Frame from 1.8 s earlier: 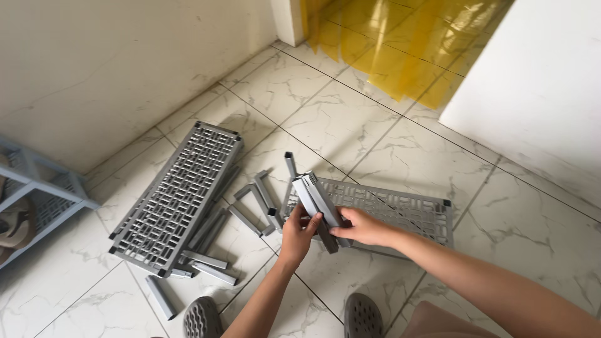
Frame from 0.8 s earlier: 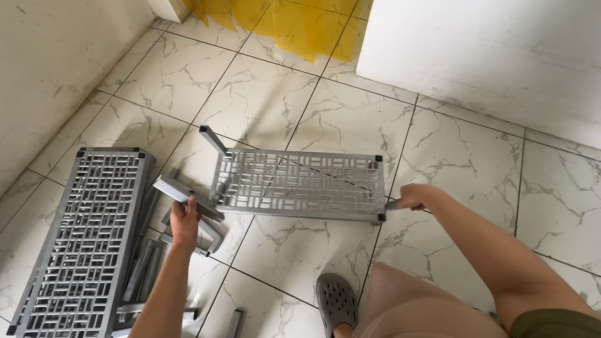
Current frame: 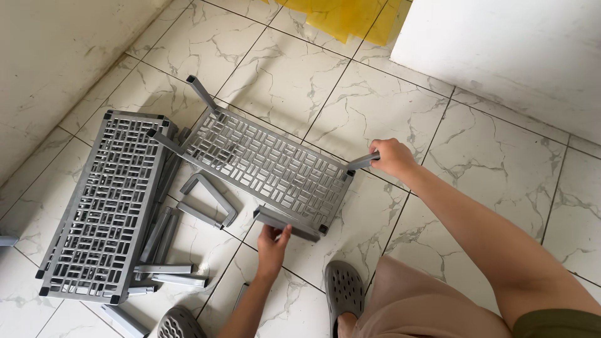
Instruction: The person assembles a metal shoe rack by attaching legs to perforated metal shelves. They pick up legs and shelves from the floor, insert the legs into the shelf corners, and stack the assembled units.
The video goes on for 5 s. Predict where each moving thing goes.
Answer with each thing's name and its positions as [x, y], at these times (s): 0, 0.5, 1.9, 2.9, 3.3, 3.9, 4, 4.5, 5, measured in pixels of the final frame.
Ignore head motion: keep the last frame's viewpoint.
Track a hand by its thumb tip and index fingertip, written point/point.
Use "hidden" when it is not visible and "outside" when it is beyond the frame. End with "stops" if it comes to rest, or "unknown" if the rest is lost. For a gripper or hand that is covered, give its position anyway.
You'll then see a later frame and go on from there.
gray square tube leg: [286, 224] [293, 238] [306, 221] [327, 211] [327, 215] [330, 224] [329, 227] [320, 220] hidden
left hand: [289, 226]/[283, 222] [297, 240]/[293, 237] [303, 213]/[303, 213] [306, 234]/[305, 224] [301, 244]/[301, 235] [304, 239]/[303, 231] [303, 238]/[303, 230] [293, 236]/[293, 229] [365, 207]/[344, 189]
right hand: [373, 166]/[373, 154] [362, 167]/[363, 158] [328, 173]/[333, 155] [321, 211]/[329, 198] [323, 215]/[326, 199] [326, 238]/[324, 223] [322, 237]/[323, 218] [296, 221]/[301, 201] [344, 139]/[353, 129]

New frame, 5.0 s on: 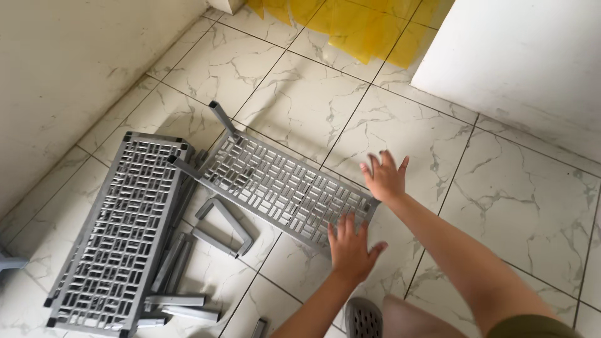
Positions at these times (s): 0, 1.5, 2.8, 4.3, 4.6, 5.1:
gray perforated shelf with attached legs: [286, 192] [340, 228] [333, 226] [333, 299] stops
gray square tube leg: [376, 195] [433, 192] [395, 163] [426, 218] stops
gray perforated shelf panel: [122, 234] [122, 234] [134, 227] [333, 263] [342, 250] [333, 250]
left hand: [387, 242]/[362, 220] [244, 247]/[228, 231] [96, 315]/[109, 326] outside/[138, 325] outside/[126, 325] outside/[126, 325]
right hand: [362, 165]/[370, 154] [435, 193]/[439, 184] [391, 164]/[397, 162] [486, 245]/[465, 241] [487, 244]/[479, 244] [487, 243]/[471, 241]

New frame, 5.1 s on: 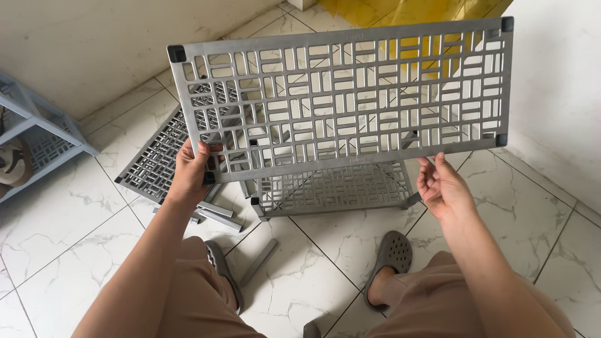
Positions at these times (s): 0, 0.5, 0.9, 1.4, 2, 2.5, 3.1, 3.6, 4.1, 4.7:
gray perforated shelf panel: [347, 100] [345, 101] [338, 101] [298, 109] [311, 111] [322, 110] [334, 111] [365, 141] [354, 156] [356, 160]
left hand: [204, 143]/[213, 140] [201, 143]/[211, 145] [196, 140]/[207, 144] [197, 140]/[202, 140] [200, 142]/[206, 146] [198, 141]/[206, 145] [201, 142]/[212, 148] [227, 138]/[235, 147] [252, 141]/[252, 145] [256, 136]/[257, 137]
right hand: [441, 155]/[433, 158] [443, 154]/[436, 160] [446, 151]/[433, 154] [463, 150]/[448, 152] [434, 152]/[422, 156] [418, 158]/[407, 162] [415, 154]/[406, 160] [412, 164]/[409, 160] [393, 172]/[393, 168] [396, 177]/[397, 174]

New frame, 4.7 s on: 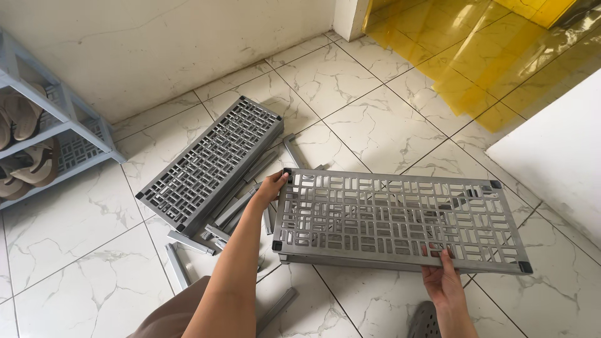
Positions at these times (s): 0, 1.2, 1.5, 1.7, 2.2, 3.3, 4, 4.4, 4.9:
gray square tube leg: [494, 300] [494, 300] [494, 300] [494, 300] [494, 300] hidden outside outside outside
gray perforated shelf panel: [396, 221] [396, 220] [400, 221] [402, 223] [399, 223] [376, 217] [367, 215] [363, 213] [369, 212]
left hand: [288, 174]/[287, 173] [265, 226]/[271, 231] [277, 238]/[285, 245] [281, 239]/[285, 246] [281, 236]/[281, 236] [367, 266]/[354, 255] outside/[395, 307] [411, 330]/[405, 321] [426, 332]/[388, 294]
right hand: [444, 252]/[445, 248] [445, 247]/[443, 244] [446, 249]/[447, 248] [448, 250]/[448, 250] [441, 251]/[436, 251] [387, 277]/[380, 276] [483, 266]/[475, 257] [477, 271]/[476, 261] [437, 292]/[485, 295]

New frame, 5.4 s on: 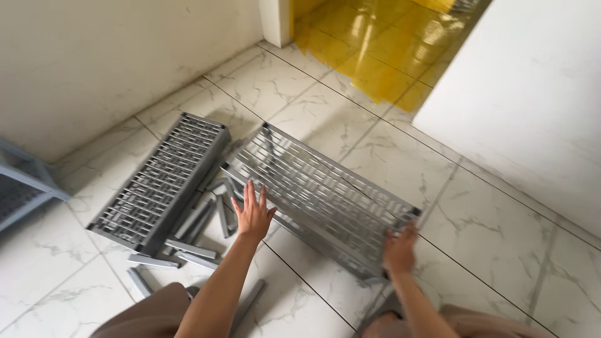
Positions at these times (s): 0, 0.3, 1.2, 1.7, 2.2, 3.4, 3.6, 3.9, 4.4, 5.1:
gray perforated shelf with attached legs: [315, 217] [332, 216] [330, 216] [334, 221] [331, 210] stops
gray perforated shelf panel: [319, 195] [346, 204] [346, 223] [347, 227] [330, 220] [334, 214] [342, 212] [349, 207] [360, 217] [347, 197]
left hand: [276, 210]/[263, 187] [261, 196]/[244, 179] [251, 163]/[242, 163] [248, 168]/[244, 170] [246, 205]/[229, 193] [246, 200]/[230, 194] [261, 203]/[248, 184] [276, 203]/[259, 178] [258, 202]/[241, 186] [216, 258]/[214, 248]
right hand: [390, 231]/[414, 221] [420, 219]/[439, 202] [415, 178]/[429, 170] [414, 179]/[424, 173] [421, 167]/[413, 178] [448, 229]/[453, 229] [447, 225]/[452, 225] [449, 220]/[457, 219] [442, 216]/[452, 216] [275, 233]/[264, 225]

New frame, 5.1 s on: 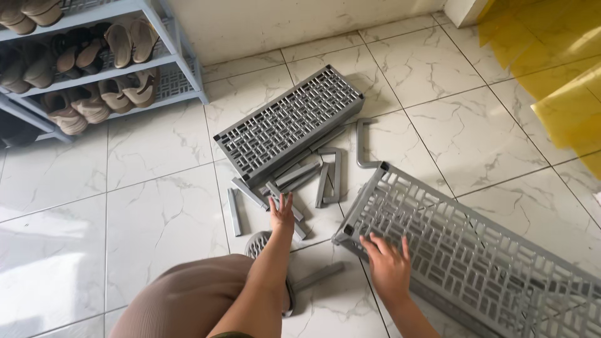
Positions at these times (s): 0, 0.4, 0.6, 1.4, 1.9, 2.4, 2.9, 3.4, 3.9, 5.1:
gray square tube leg: [285, 200] [284, 196] [289, 182] [415, 147] [410, 139] [401, 137] [403, 148] [400, 151] [399, 148] [402, 163]
gray square tube leg: [294, 226] [294, 226] [294, 226] [294, 226] [294, 226] [289, 219] [285, 218] [287, 217] [296, 192] [375, 246]
left hand: [287, 220]/[287, 209] [283, 217]/[289, 207] [295, 197]/[301, 184] [352, 176]/[351, 166] [307, 226]/[306, 220] [301, 235]/[304, 226] [286, 242]/[293, 235] [293, 237]/[297, 236] [295, 199]/[299, 186] [377, 215]/[372, 193]
right hand: [369, 252]/[363, 236] [359, 254]/[363, 235] [358, 252]/[361, 233] [399, 154]/[407, 154] [398, 147]/[405, 147] [389, 148]/[397, 142] [388, 158]/[396, 155] [383, 160]/[396, 156] [380, 169]/[401, 151] [346, 221]/[358, 210]

